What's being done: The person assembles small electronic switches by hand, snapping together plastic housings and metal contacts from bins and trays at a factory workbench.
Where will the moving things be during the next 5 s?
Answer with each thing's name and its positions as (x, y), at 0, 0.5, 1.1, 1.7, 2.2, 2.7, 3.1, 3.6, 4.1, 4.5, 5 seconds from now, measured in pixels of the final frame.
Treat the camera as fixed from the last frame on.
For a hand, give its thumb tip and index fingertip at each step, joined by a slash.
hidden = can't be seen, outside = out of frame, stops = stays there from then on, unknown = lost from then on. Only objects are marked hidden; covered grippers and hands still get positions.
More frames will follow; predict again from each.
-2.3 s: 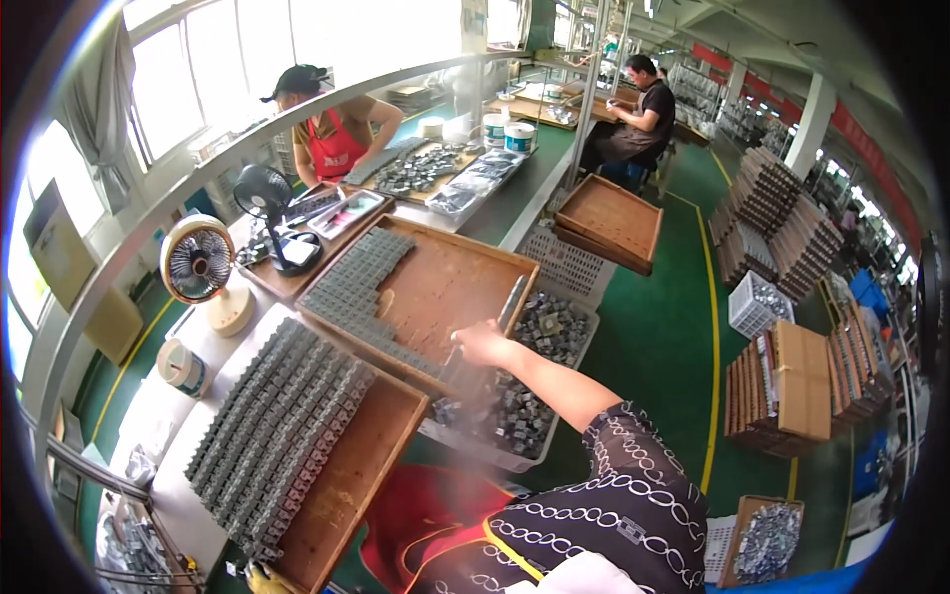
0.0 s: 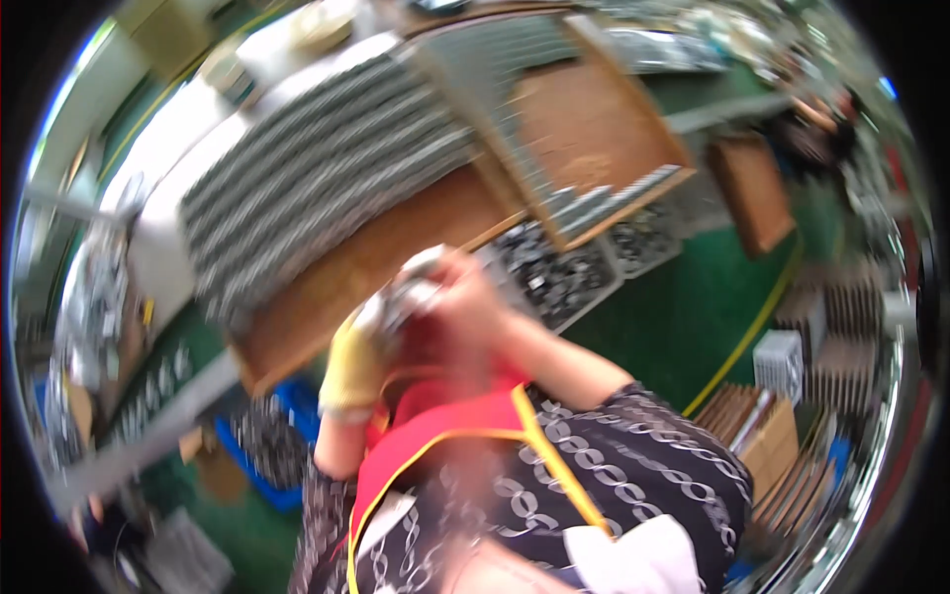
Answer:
grey switch body with metal contacts: (395, 301) (392, 337) (387, 364) (278, 355) (281, 339) (235, 341) (227, 345) stops
grey switch body with metal contacts: hidden (182, 364) (182, 364) (182, 364) (182, 364) (182, 364) (199, 329) (184, 359) (316, 375) (347, 378) (342, 395)
small grey plastic switch cover: (420, 282) (410, 313) (396, 351) (290, 336) (289, 319) hidden hidden hidden hidden hidden hidden
small grey plastic switch cover: hidden hidden hidden hidden hidden hidden hidden (590, 153) (329, 345) (357, 355) (347, 383)
left hand: (395, 325)/(398, 299) (379, 328)/(403, 328) (364, 368)/(396, 372) (246, 366)/(250, 346) (240, 319)/(195, 310) (197, 349)/(180, 341) (213, 333)/(197, 321) (176, 359)/(177, 345) (299, 362)/(328, 359) (326, 382)/(354, 387) (325, 402)/(346, 394)
right hand: (406, 293)/(405, 274) (427, 317)/(412, 303) (412, 363)/(386, 335) (305, 355)/(286, 321) (298, 331)/(285, 303) (242, 343)/(233, 318) (547, 168)/(548, 150) (580, 159)/(577, 145) (349, 349)/(335, 333) (371, 358)/(357, 345) (366, 387)/(334, 365)

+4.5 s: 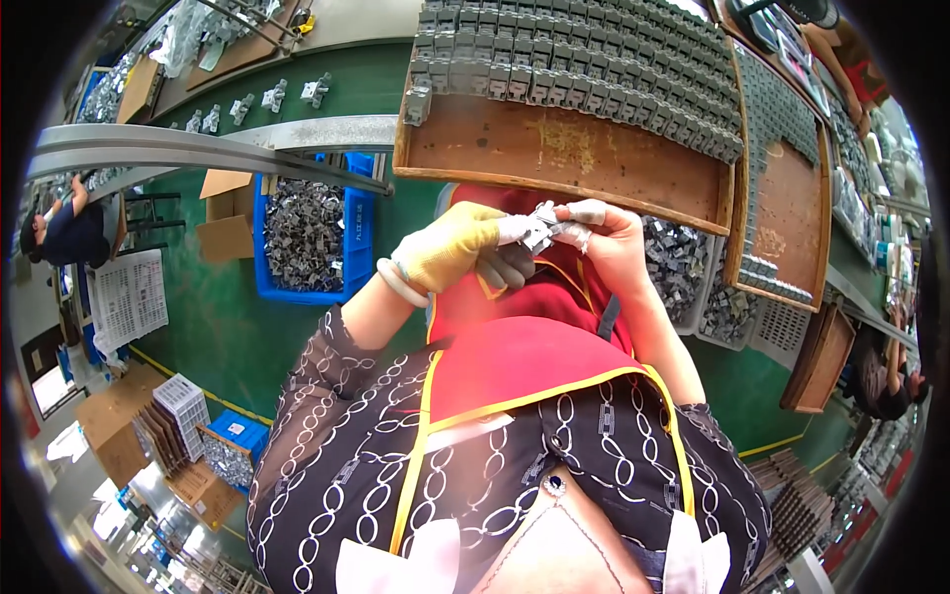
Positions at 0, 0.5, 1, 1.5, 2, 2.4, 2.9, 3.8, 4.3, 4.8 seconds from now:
grey switch body with metal contacts: (536, 232) (521, 242) (471, 124) (439, 104) stops
grey switch body with metal contacts: (315, 91) (315, 91) (315, 91) (315, 91) (343, 82) (330, 77) (525, 203) (519, 237) (473, 123) (466, 104)
small grey plastic switch cover: (548, 218) (531, 236) (483, 113) hidden hidden hidden hidden hidden hidden hidden
small grey plastic switch cover: hidden hidden hidden hidden hidden (789, 242) (551, 191) (531, 230) (487, 113) hidden
left hand: (522, 218)/(530, 244) (511, 237)/(520, 244) (397, 125)/(401, 112) (364, 87)/(349, 66) (352, 88)/(354, 70) (308, 86)/(324, 70) (522, 187)/(537, 198) (509, 227)/(523, 235) (432, 123)/(402, 83) (395, 97)/(378, 69)
right hand: (559, 232)/(557, 211) (535, 253)/(526, 210) (485, 130)/(486, 95) (457, 136)/(480, 80) (769, 259)/(773, 248) (779, 231)/(783, 221) (561, 210)/(561, 182) (532, 251)/(525, 203) (485, 131)/(489, 97) (521, 134)/(542, 96)

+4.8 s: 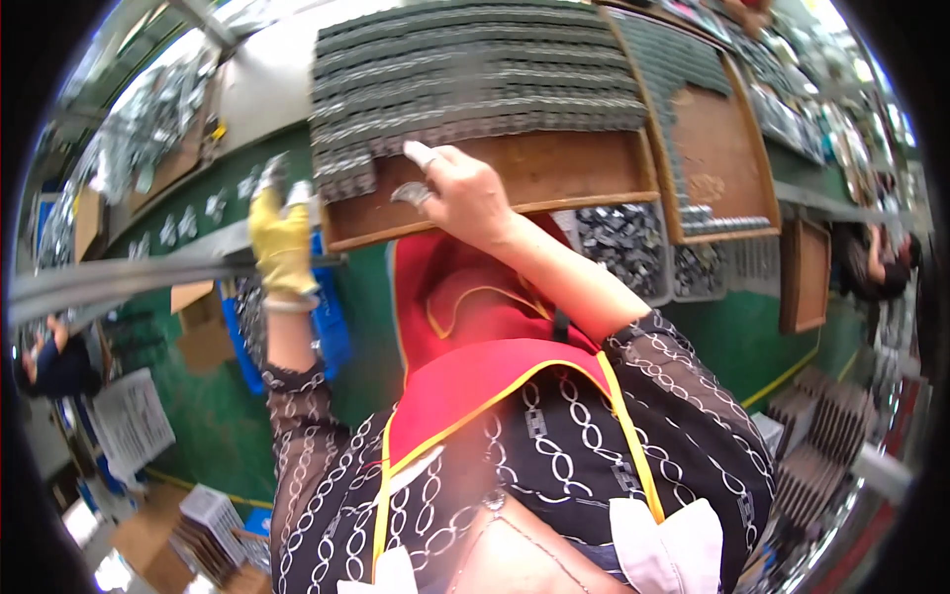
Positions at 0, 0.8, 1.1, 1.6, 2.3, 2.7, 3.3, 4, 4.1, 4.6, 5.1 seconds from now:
grey switch body with metal contacts: (275, 171) (236, 189) (378, 201) (460, 237) (460, 266) (432, 243) (383, 167) (371, 172) stops
grey switch body with metal contacts: (246, 186) (246, 186) (246, 186) (246, 186) (246, 186) (246, 186) (246, 186) (250, 180) (237, 188) (384, 204) (458, 257)
small grey plastic switch cover: hidden (716, 188) (534, 178) (480, 226) (470, 263) hidden hidden hidden hidden hidden hidden
small grey plastic switch cover: hidden hidden hidden hidden hidden hidden hidden hidden (689, 202) (538, 188) (472, 238)
left hand: (303, 183)/(282, 162) (226, 191)/(230, 174) (347, 193)/(364, 199) (453, 241)/(464, 257) (439, 261)/(447, 281) (431, 252)/(438, 240) (266, 188)/(259, 177) (261, 184)/(253, 168) (250, 182)/(246, 171) (361, 183)/(391, 183) (440, 245)/(461, 264)
right hand: (419, 181)/(427, 139) (707, 189)/(712, 176) (537, 192)/(536, 167) (493, 241)/(483, 224) (462, 283)/(456, 241) (445, 258)/(430, 220) (381, 191)/(385, 144) (689, 213)/(692, 204) (693, 208)/(696, 197) (541, 200)/(542, 177) (488, 252)/(480, 236)

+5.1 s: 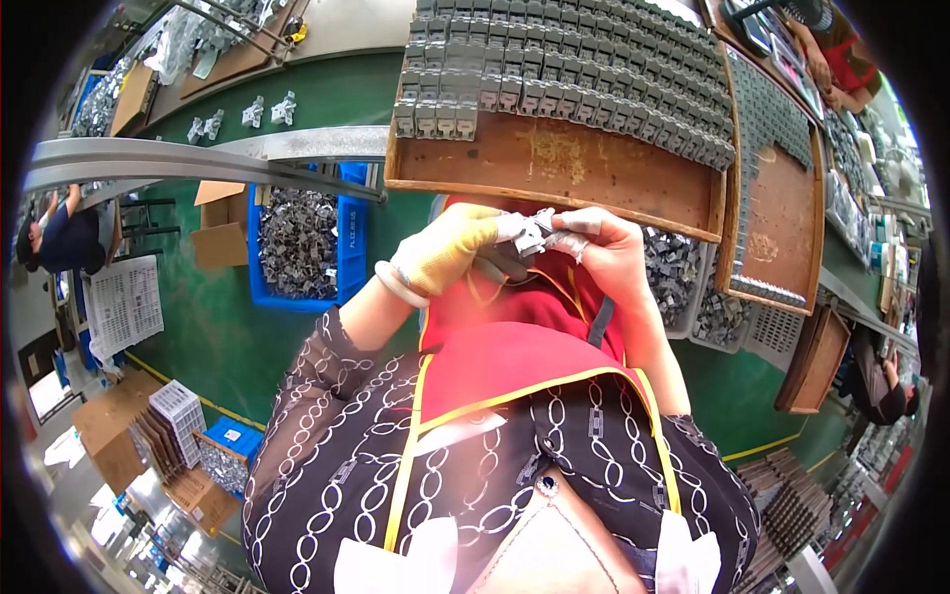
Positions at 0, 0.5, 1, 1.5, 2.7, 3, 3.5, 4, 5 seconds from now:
grey switch body with metal contacts: (528, 236) (524, 255) (507, 151) (485, 124) stops
grey switch body with metal contacts: (283, 108) (283, 108) (283, 108) (283, 108) (512, 171) (538, 230) (543, 254) (518, 246) (518, 128)
small grey plastic switch cover: (545, 221) (534, 248) (520, 142) hidden hidden hidden hidden hidden hidden
small grey plastic switch cover: hidden hidden hidden hidden (598, 194) (555, 218) (555, 246) (520, 249) hidden
left hand: (519, 218)/(529, 244) (508, 241)/(517, 267) (435, 143)/(434, 124) (338, 87)/(315, 70) (484, 146)/(513, 154) (527, 205)/(543, 229) (525, 235)/(531, 263) (504, 243)/(515, 235) (337, 97)/(321, 81)
right hand: (556, 240)/(554, 222) (533, 266)/(528, 225) (519, 161)/(525, 128) (510, 157)/(540, 107) (599, 207)/(610, 183) (568, 233)/(564, 210) (557, 264)/(549, 223) (513, 260)/(515, 212) (517, 153)/(545, 113)

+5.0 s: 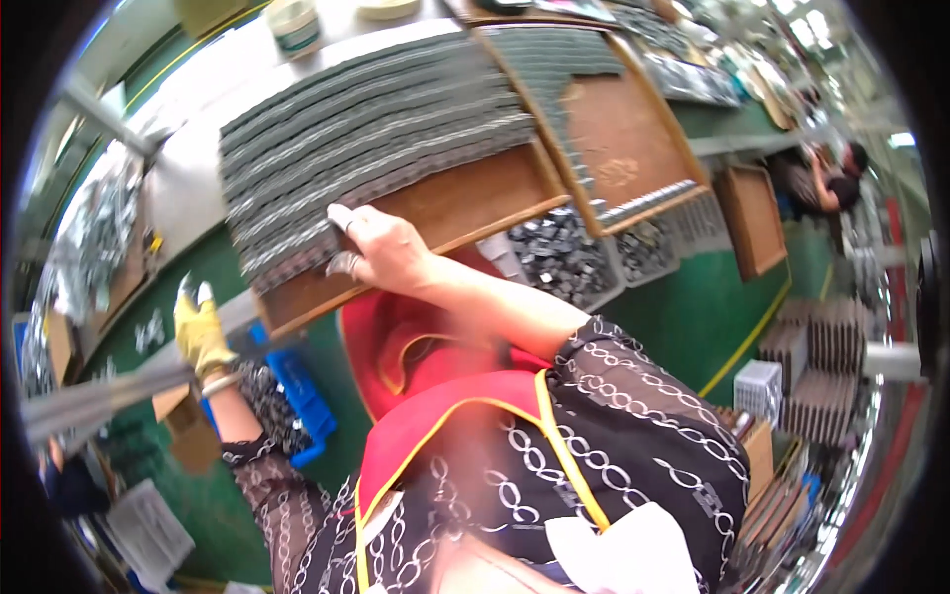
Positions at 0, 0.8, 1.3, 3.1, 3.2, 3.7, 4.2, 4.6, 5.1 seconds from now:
grey switch body with metal contacts: hidden (178, 308) (179, 280) (448, 319) (448, 320) (445, 323) (443, 325) (441, 329) (472, 308)
small grey plastic switch cover: hidden hidden (611, 184) (484, 286) (484, 286) (484, 285) (484, 288) (478, 292) (484, 280)
left hand: (211, 283)/(195, 274) (194, 306)/(183, 288) (184, 298)/(188, 277) (462, 282)/(474, 291) (462, 281)/(474, 291) (457, 282)/(472, 294) (454, 284)/(470, 294) (455, 288)/(471, 298) (457, 283)/(477, 289)
right hand: (350, 257)/(351, 213) (586, 196)/(597, 176) (613, 188)/(615, 177) (484, 301)/(480, 278) (484, 300)/(480, 278) (485, 302)/(480, 279) (484, 303)/(482, 281) (484, 305)/(481, 284) (501, 290)/(490, 270)

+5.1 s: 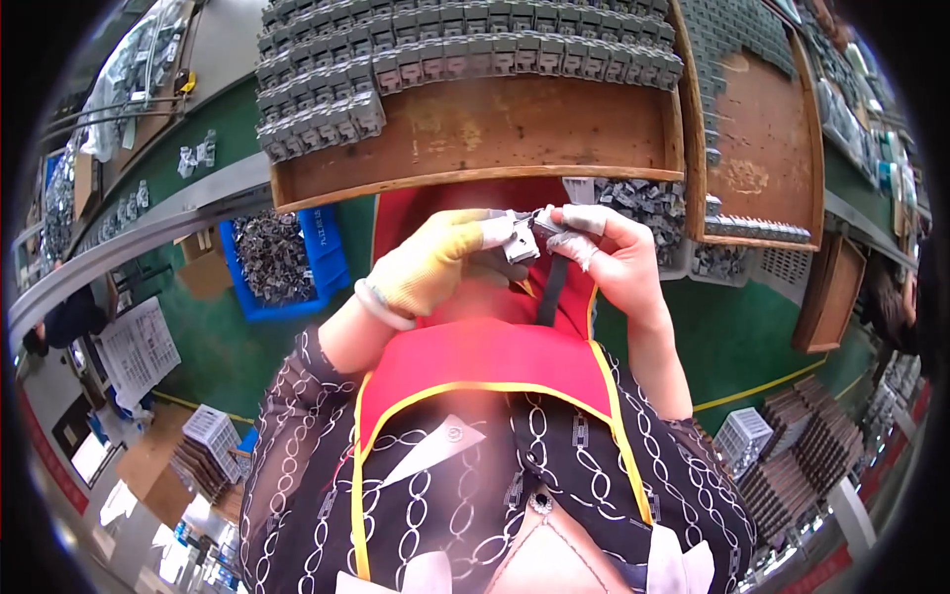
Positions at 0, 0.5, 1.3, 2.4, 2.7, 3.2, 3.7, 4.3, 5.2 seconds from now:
grey switch body with metal contacts: (520, 239) (511, 256) (403, 155) (391, 106) stops
grey switch body with metal contacts: (206, 150) (206, 150) (206, 150) (206, 150) (210, 134) (214, 131) (482, 254) (485, 260) (417, 175)
small grey plastic switch cover: (545, 221) (528, 236) (424, 141) hidden hidden hidden hidden hidden hidden
small grey plastic switch cover: hidden hidden hidden hidden hidden (651, 142) (498, 224) (513, 229) (462, 145)
left hand: (507, 222)/(531, 231) (486, 243)/(509, 262) (323, 174)/(326, 153) (232, 137)/(224, 123) (219, 135)/(211, 119) (202, 145)/(227, 104) (464, 224)/(503, 230) (467, 242)/(489, 259) (395, 189)/(397, 158)
right hand: (560, 242)/(557, 213) (543, 252)/(541, 227) (428, 172)/(427, 125) (706, 150)/(722, 135) (715, 157)/(731, 143) (643, 151)/(659, 129) (504, 245)/(504, 213) (523, 248)/(518, 224) (471, 181)/(473, 129)

